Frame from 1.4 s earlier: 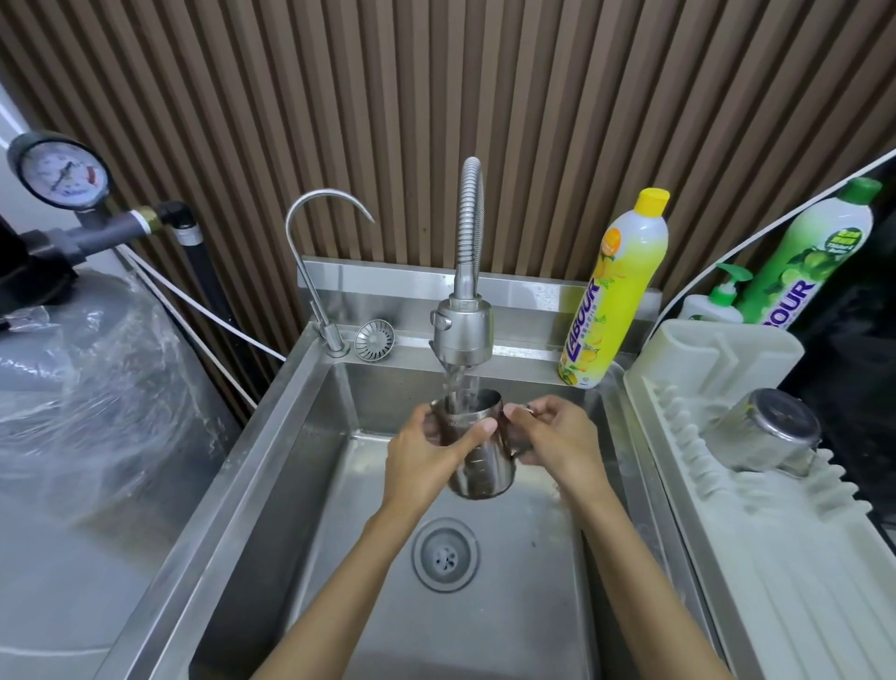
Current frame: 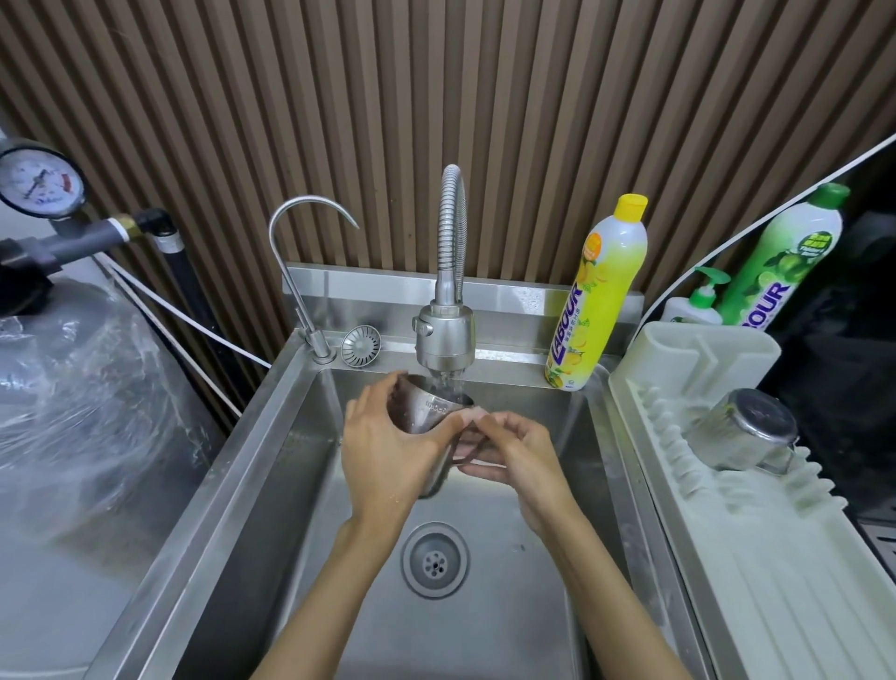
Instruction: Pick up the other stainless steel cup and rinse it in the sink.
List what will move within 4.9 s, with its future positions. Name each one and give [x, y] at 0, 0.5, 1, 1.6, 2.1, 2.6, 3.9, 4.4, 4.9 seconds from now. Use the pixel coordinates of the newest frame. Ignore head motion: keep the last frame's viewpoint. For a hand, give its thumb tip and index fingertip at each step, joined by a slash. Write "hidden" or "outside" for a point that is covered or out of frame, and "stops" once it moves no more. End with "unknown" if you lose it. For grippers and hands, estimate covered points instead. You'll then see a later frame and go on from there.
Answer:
stainless steel cup with handle: [427, 432] [448, 385] [465, 448] [423, 424] [462, 390] [449, 433] [430, 378] [455, 429] [452, 382]
left hand: [474, 408]/[416, 372] [475, 420]/[432, 346] [472, 431]/[456, 419] [476, 407]/[404, 371] [486, 425]/[448, 365] [462, 423]/[442, 412] [464, 413]/[430, 345] [468, 422]/[451, 398] [423, 444]/[432, 440]
right hand: [473, 410]/[468, 428] [484, 396]/[500, 406] [486, 404]/[505, 425] [467, 412]/[464, 423] [496, 397]/[506, 406] [473, 398]/[489, 417] [472, 391]/[485, 401] [482, 396]/[498, 412] [451, 399]/[433, 379]

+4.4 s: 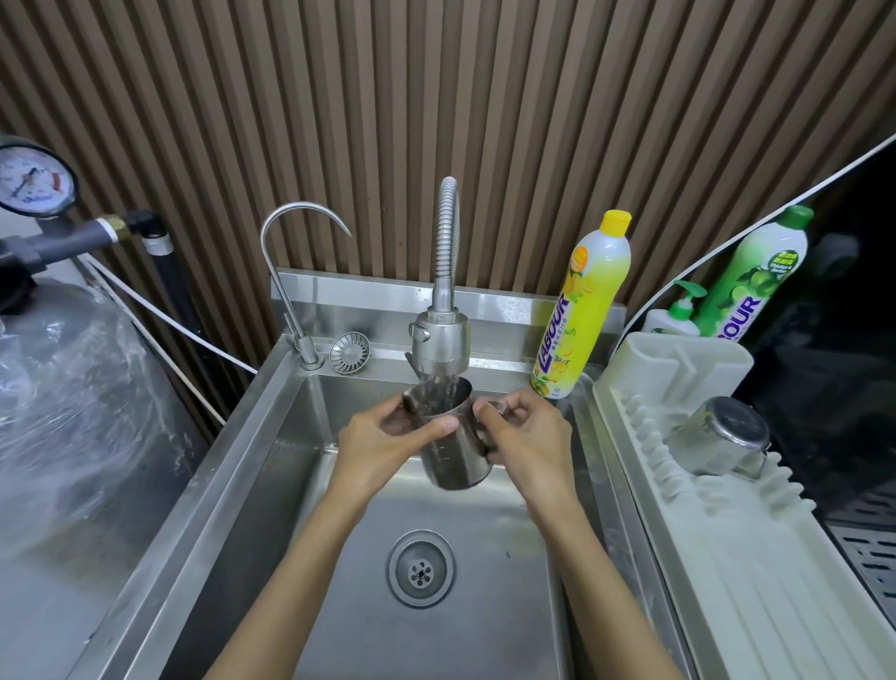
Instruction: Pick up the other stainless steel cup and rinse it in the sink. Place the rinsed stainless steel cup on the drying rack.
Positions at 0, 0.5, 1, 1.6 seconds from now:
stainless steel cup with handle: [449, 433] [445, 387] [477, 408] [762, 477]
left hand: [463, 427]/[446, 403] [415, 449]/[424, 445] [472, 386]/[496, 396] [820, 512]/[734, 434]
right hand: [476, 401]/[491, 417] [444, 404]/[427, 384] [515, 445]/[502, 441] [768, 482]/[784, 434]

